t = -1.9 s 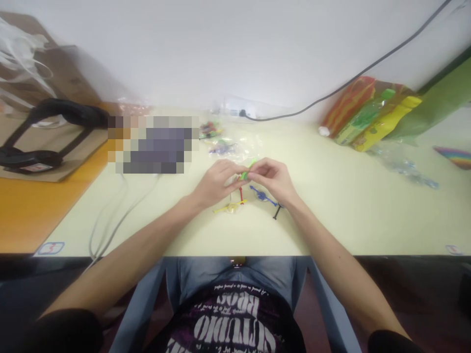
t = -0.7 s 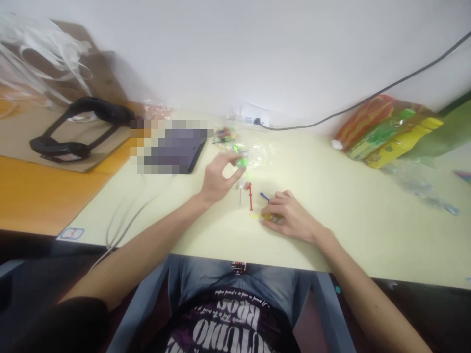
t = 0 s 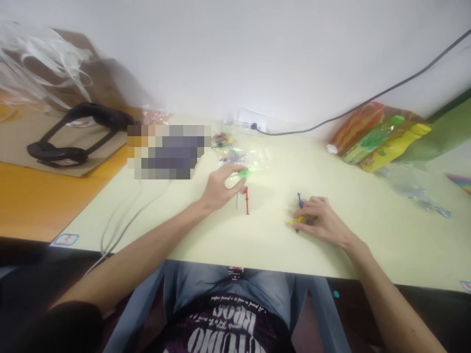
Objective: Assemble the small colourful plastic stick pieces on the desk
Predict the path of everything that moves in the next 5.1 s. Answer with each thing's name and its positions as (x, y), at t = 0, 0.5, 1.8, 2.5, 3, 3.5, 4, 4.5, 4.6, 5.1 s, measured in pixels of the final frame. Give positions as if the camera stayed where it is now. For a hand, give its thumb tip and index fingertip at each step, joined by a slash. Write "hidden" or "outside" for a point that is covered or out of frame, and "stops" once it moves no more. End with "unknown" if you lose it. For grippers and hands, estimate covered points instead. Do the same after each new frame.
green plastic stick: (245, 175) (250, 178) (248, 177) (297, 161) (262, 191) (261, 198) stops
blue plastic stick: (300, 202) hidden (301, 203) (301, 203) (301, 203) (301, 203) (302, 203) (290, 186) (274, 185) (259, 185)
black plastic stick: (299, 226) (309, 221) stops
green round plastic piece: (243, 175) (247, 176) (246, 178) (249, 179) (260, 191) (255, 192) stops
blue round plastic piece: (301, 203) (301, 203) (301, 203) (301, 203) (301, 203) (301, 203) (297, 194) (293, 183) (276, 183) (258, 182)
left hand: (245, 179)/(247, 172) (250, 182)/(248, 171) (250, 184)/(245, 178) (251, 183)/(248, 178) (260, 192)/(261, 189) (256, 197)/(257, 191) (260, 203)/(263, 199) (267, 198)/(276, 185) (267, 196)/(275, 183) (261, 187)/(263, 181)
right hand: (292, 226)/(295, 222) (253, 179)/(252, 175) (253, 184)/(251, 184) (293, 168)/(295, 178) (265, 194)/(268, 201) (290, 175)/(292, 186) (298, 203)/(297, 200) (287, 187)/(293, 181) (271, 186)/(277, 178) (251, 188)/(259, 174)

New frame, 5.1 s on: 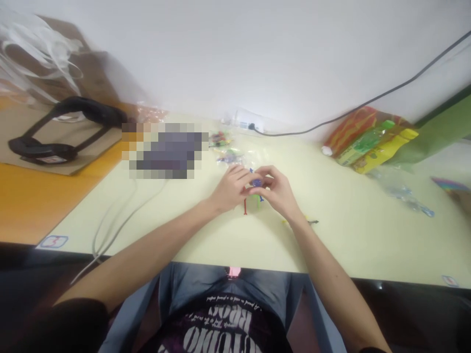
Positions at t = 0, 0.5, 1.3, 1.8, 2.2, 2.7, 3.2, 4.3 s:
blue plastic stick: (258, 185) (257, 173) (259, 174) (257, 168) (252, 169) (255, 173) (290, 168) (279, 191)
blue round plastic piece: (257, 182) (254, 176) (254, 176) (250, 174) (250, 179) (254, 180) (257, 183) (267, 188)
left hand: (260, 187)/(262, 181) (254, 180)/(256, 174) (252, 179)/(254, 176) (246, 177)/(250, 174) (249, 180)/(251, 178) (256, 183)/(256, 179) (259, 184)/(259, 182) (269, 192)/(271, 189)
right hand: (250, 188)/(258, 174) (255, 186)/(253, 188) (255, 183)/(254, 191) (250, 181)/(248, 190) (251, 189)/(248, 194) (258, 187)/(255, 192) (284, 176)/(284, 188) (277, 198)/(281, 205)

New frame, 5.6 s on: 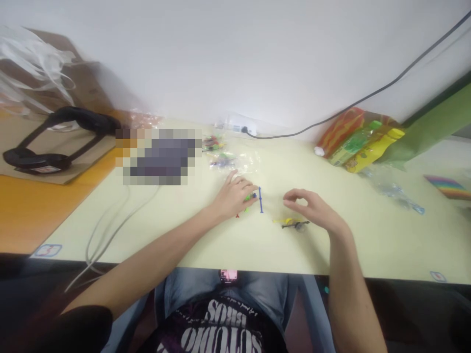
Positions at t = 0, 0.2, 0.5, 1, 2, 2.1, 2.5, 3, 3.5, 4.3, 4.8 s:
yellow plastic stick: (286, 222) (286, 222) (290, 216) (290, 188) (252, 175) (252, 175) (252, 177) (250, 181) stops
yellow round plastic piece: (288, 222) (288, 222) (290, 216) (290, 190) (252, 176) (252, 178) (251, 179) (248, 180) stops
left hand: (256, 198)/(258, 191) (258, 197)/(261, 192) (257, 196)/(260, 193) (261, 197)/(266, 188) (249, 181)/(251, 175) (249, 182)/(251, 176) (253, 187)/(252, 179) (250, 183)/(250, 181) (250, 183)/(248, 182) stops
right hand: (284, 205)/(283, 204) (288, 223)/(284, 216) (289, 219)/(286, 221) (289, 193)/(287, 191) (252, 182)/(253, 181) (252, 183)/(252, 185) (253, 187)/(252, 187) stops

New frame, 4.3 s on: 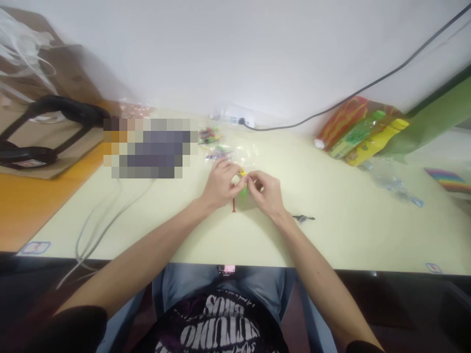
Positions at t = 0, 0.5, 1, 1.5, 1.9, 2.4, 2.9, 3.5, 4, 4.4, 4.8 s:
yellow plastic stick: (244, 175) (245, 175) (245, 175) (244, 177) (243, 177) (295, 158) (276, 195) (271, 195) stops
black plastic stick: (302, 218) (302, 218) (302, 218) (302, 218) (302, 218) (302, 218) (302, 218) (302, 218) (294, 218) (290, 223) (269, 214)
yellow round plastic piece: (242, 174) (242, 174) (242, 174) (242, 176) (242, 177) (240, 169) (268, 187) hidden hidden hidden hidden
black round plastic piece: (302, 219) (302, 219) (302, 219) (302, 219) (302, 219) (302, 219) (302, 219) (302, 219) (298, 217) (294, 219) (278, 207)
left hand: (245, 177)/(243, 179) (245, 177)/(243, 179) (245, 178)/(241, 181) (245, 180)/(240, 184) (244, 181)/(238, 185) (244, 173)/(241, 176) (266, 189)/(265, 188) (265, 190)/(266, 188) (263, 195)/(270, 193) (269, 202)/(282, 201) (271, 212)/(279, 204)
right hand: (248, 180)/(246, 182) (249, 181)/(246, 183) (249, 181)/(247, 185) (249, 183)/(247, 188) (249, 185)/(247, 189) (291, 169)/(288, 175) (277, 196)/(280, 207) (310, 220)/(307, 207) (308, 220)/(305, 221) (304, 213)/(301, 216) (285, 199)/(285, 191)

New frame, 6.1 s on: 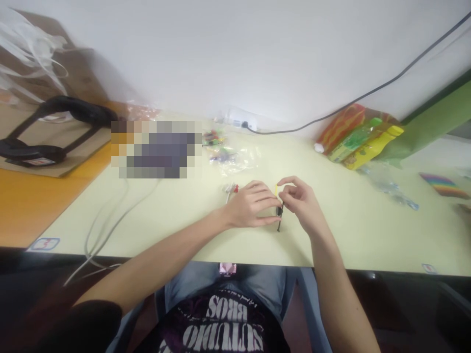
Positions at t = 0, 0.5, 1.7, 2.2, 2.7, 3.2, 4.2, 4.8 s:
black plastic stick: (280, 215) (276, 200) (309, 192) (292, 198) stops
black round plastic piece: (279, 211) (273, 200) (262, 187) (281, 191) (284, 194) stops
left hand: (280, 219)/(282, 210) (273, 204)/(275, 199) (264, 190)/(265, 189) (281, 195)/(280, 192) (244, 179)/(249, 173) (233, 190)/(238, 184) (231, 190)/(230, 192) (226, 191)/(227, 193)
right hand: (278, 194)/(280, 188) (280, 189)/(283, 187) (304, 200)/(308, 213) (293, 206)/(296, 216) (289, 189)/(292, 202) (237, 185)/(236, 185) (241, 191)/(235, 188) (235, 191)/(237, 185)

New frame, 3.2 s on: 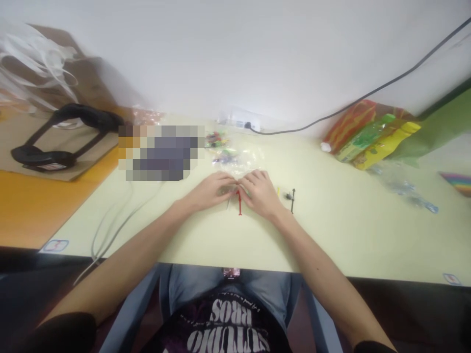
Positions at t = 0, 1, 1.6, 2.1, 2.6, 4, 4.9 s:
white plastic stick: (228, 201) (228, 201) (228, 201) (228, 201) (225, 204) (229, 183) (232, 185)
white round plastic piece: hidden (229, 191) (225, 191) (222, 191) hidden (217, 166) (228, 177)
left hand: (235, 193)/(240, 187) (233, 193)/(232, 195) (227, 194)/(229, 196) (225, 195)/(227, 196) (226, 187)/(225, 185) (224, 172)/(222, 161) (228, 181)/(226, 173)
right hand: (239, 188)/(238, 188) (243, 194)/(237, 191) (237, 195)/(239, 187) (236, 190)/(235, 189) (226, 195)/(229, 194) (225, 178)/(233, 176) (229, 177)/(231, 177)

